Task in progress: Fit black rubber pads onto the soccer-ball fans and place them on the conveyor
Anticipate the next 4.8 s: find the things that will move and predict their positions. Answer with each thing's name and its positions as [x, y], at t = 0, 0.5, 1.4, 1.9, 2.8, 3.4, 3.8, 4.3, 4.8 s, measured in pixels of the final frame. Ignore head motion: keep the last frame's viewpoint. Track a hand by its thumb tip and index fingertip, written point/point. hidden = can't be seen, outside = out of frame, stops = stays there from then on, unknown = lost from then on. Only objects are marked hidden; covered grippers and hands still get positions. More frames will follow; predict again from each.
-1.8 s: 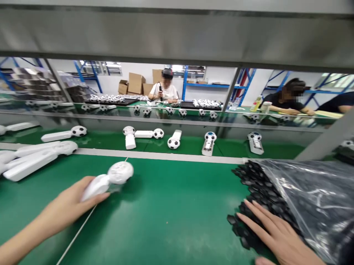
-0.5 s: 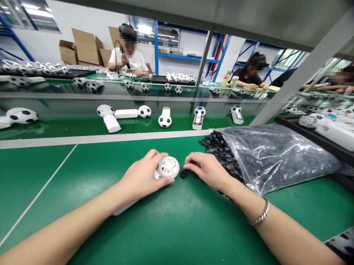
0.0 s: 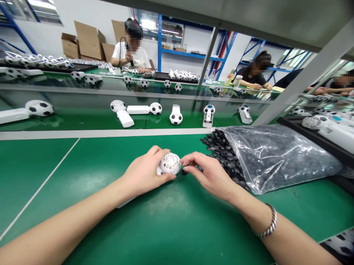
white soccer-ball fan: [158, 172] [158, 171] [158, 172] [156, 166] [156, 159] [160, 163] [160, 162] [161, 162] [165, 155]
black rubber pad: [183, 169] [181, 169] [174, 174] [167, 172] [159, 168] hidden hidden hidden hidden
black rubber pad: hidden hidden hidden hidden [187, 164] [181, 168] [176, 176] [176, 177] hidden
left hand: [174, 175]/[171, 153] [175, 175]/[171, 153] [174, 177]/[172, 157] [162, 170]/[171, 153] [153, 162]/[173, 153] [157, 166]/[178, 159] [178, 185]/[177, 158] [178, 182]/[178, 161] [177, 178]/[177, 156]
right hand: [186, 167]/[183, 167] [184, 169]/[181, 170] [179, 168]/[183, 162] [184, 172]/[184, 170] [186, 167]/[182, 162] [186, 170]/[179, 167] [179, 178]/[177, 180] [182, 173]/[181, 163] [186, 179]/[185, 179]

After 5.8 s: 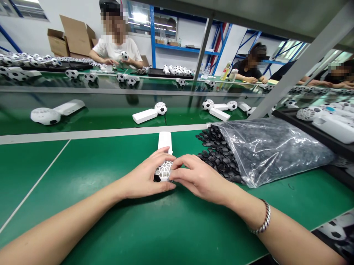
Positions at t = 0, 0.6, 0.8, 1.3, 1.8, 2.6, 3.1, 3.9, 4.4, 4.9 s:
white soccer-ball fan: [165, 158] [165, 157] [167, 158] [169, 159] [165, 159] [157, 158] [140, 144] [174, 102] [204, 109] [204, 109]
white soccer-ball fan: [56, 113] [56, 113] [56, 113] [56, 113] [56, 113] [56, 113] [56, 113] [143, 106] [119, 141] [142, 173]
left hand: [174, 188]/[179, 163] [173, 181]/[178, 163] [171, 181]/[178, 165] [169, 182]/[177, 168] [155, 176]/[165, 155] [163, 173]/[167, 158] [156, 150]/[158, 145] [150, 114]/[139, 105] [139, 134]/[135, 116] [161, 176]/[162, 149]
right hand: [177, 179]/[171, 180] [173, 176]/[173, 165] [176, 170]/[178, 161] [181, 162]/[179, 162] [189, 157]/[182, 158] [162, 170]/[162, 162] [171, 162]/[167, 144] [181, 116]/[182, 114] [205, 144]/[202, 142] [188, 153]/[185, 153]

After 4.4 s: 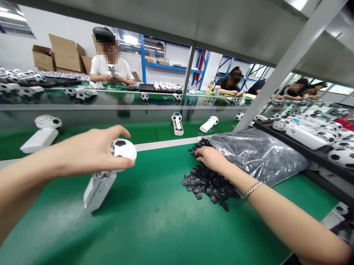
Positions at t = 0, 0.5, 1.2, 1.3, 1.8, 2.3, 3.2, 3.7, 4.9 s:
white soccer-ball fan: [112, 168] [137, 205] [144, 193] [147, 198] [149, 198] [154, 200] [150, 187] [148, 190] [160, 183]
black rubber pad: hidden [181, 170] [174, 177] [174, 178] [165, 191] [166, 195] [155, 189] hidden hidden
left hand: [133, 157]/[128, 136] [157, 200]/[157, 167] [153, 197]/[153, 166] [157, 198]/[158, 169] [165, 195]/[164, 167] [164, 197]/[163, 171] [147, 185]/[162, 169] [171, 195]/[163, 171] [168, 199]/[167, 172]
right hand: [198, 158]/[195, 156] [183, 170]/[180, 171] [178, 178]/[177, 179] [177, 179]/[177, 180] [167, 193]/[171, 189] [177, 179]/[177, 170] [178, 177]/[181, 180] [171, 187]/[171, 186] [192, 187]/[185, 186]

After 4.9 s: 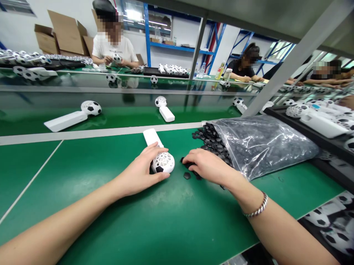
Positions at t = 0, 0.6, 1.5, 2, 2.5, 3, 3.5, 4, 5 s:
white soccer-ball fan: [158, 152] [160, 154] [160, 154] [161, 155] [163, 157] [165, 159] [166, 158] [166, 158] [141, 111]
black rubber pad: [183, 160] [178, 160] [165, 169] hidden hidden hidden hidden hidden hidden
left hand: [168, 174]/[168, 151] [161, 177]/[169, 155] [167, 172]/[169, 154] unknown
right hand: [192, 167]/[185, 165] [181, 161]/[171, 160] [173, 153]/[176, 154] [179, 161]/[178, 158] [183, 155]/[181, 156] [171, 164]/[170, 166] [162, 168]/[162, 168] [161, 168]/[164, 167] [135, 103]/[138, 118]

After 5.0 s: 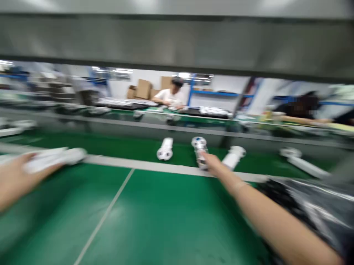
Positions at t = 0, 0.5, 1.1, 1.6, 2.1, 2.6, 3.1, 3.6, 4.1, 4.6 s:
white soccer-ball fan: [200, 152] [219, 152] stops
white soccer-ball fan: hidden hidden [233, 220] [247, 237] [243, 234] [250, 237] [255, 238] [250, 231] [243, 222] [242, 222]
black rubber pad: hidden hidden hidden [259, 224] [244, 235] [245, 236] [244, 236] [230, 236] [222, 226] [223, 225]
right hand: [203, 149]/[199, 160] [257, 199]/[258, 192] [266, 228]/[264, 226] [268, 226]/[257, 221] [251, 240]/[253, 240] [250, 240]/[255, 228] [250, 239]/[250, 220] [267, 242]/[267, 238] [269, 236]/[260, 232] [266, 233]/[258, 227]

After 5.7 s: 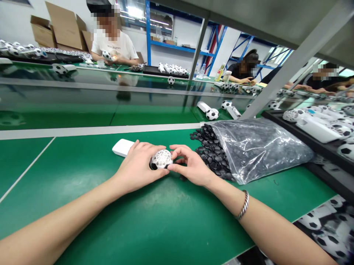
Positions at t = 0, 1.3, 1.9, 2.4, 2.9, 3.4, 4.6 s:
white soccer-ball fan: [148, 156] [160, 156] [162, 155] [164, 157] [169, 160] [171, 161] hidden
black rubber pad: hidden [179, 168] [170, 173] [170, 176] hidden hidden hidden
left hand: [168, 170]/[166, 150] [160, 179]/[173, 158] [171, 176]/[175, 163] [174, 183]/[177, 165] [160, 184]/[173, 161] [159, 182]/[174, 162] [6, 142]/outside
right hand: [168, 168]/[173, 162] [181, 167]/[177, 168] [173, 173]/[173, 175] [180, 183]/[182, 172] [183, 174]/[180, 174] [178, 171]/[176, 173] unknown

